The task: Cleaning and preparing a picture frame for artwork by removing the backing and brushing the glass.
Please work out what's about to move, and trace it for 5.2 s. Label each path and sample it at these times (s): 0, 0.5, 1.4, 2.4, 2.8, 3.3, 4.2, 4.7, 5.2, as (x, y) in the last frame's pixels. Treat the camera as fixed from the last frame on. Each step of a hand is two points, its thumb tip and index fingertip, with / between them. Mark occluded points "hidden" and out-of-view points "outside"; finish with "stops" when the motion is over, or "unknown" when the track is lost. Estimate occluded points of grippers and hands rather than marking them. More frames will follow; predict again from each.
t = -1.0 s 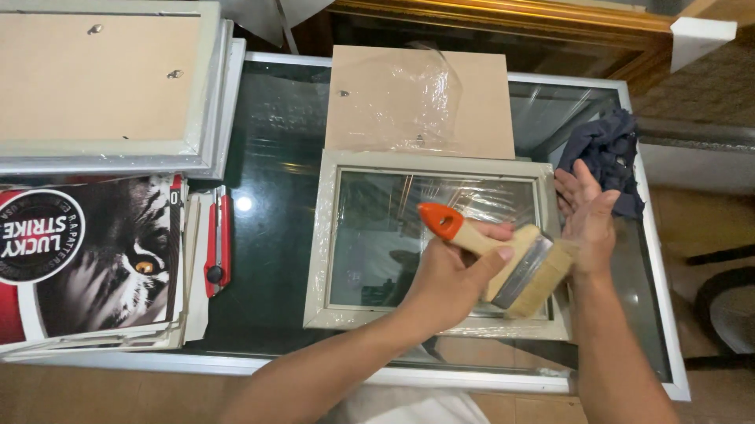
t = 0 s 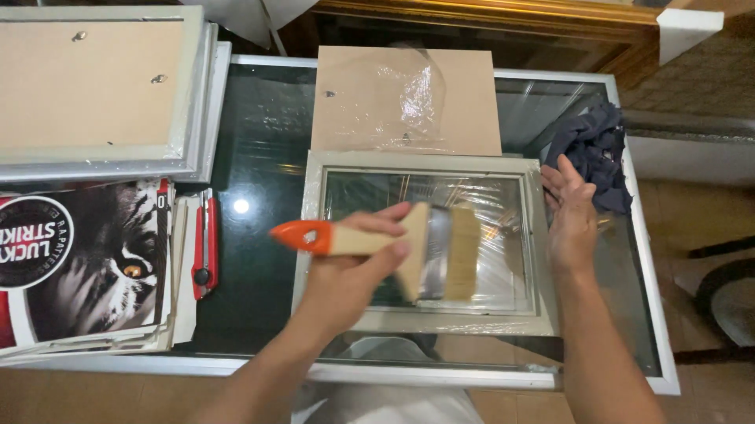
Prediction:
wide paintbrush with orange-tipped handle: (395, 247) (448, 230) (481, 193) (486, 163) (350, 156) (403, 246) (368, 172) (419, 229) (441, 321)
left hand: (408, 251)/(403, 237) (450, 234)/(452, 216) (490, 193)/(488, 172) (492, 162)/(489, 148) (354, 156)/(354, 140) (402, 259)/(406, 214) (321, 144)/(315, 141) (316, 143)/(313, 144) (314, 140)/(311, 139)
right hand: (595, 189)/(562, 157) (586, 186)/(562, 155) (573, 184)/(556, 154) (579, 184)/(558, 154) (571, 187)/(555, 157) (433, 284)/(433, 236) (359, 181)/(354, 162) (410, 251)/(397, 228) (446, 328)/(423, 314)

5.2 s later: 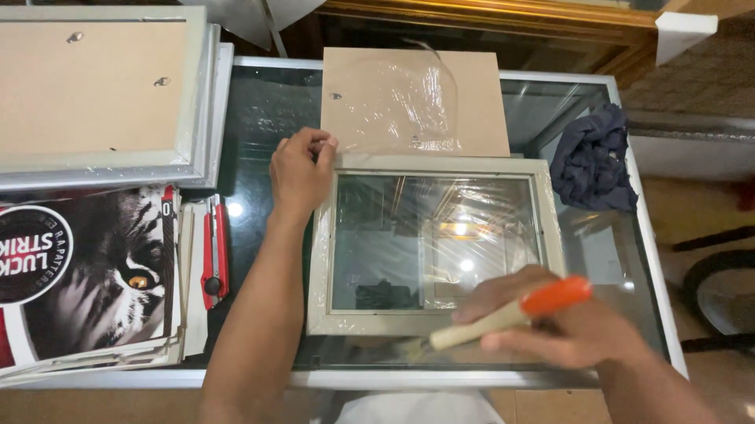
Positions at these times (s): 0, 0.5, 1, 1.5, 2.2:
wide paintbrush with orange-tipped handle: (481, 326) (484, 325) (512, 254) (547, 215) (443, 187)
right hand: (487, 334)/(462, 320) (488, 332)/(467, 317) (506, 273)/(493, 252) (542, 240)/(528, 212) (441, 188)/(433, 164)

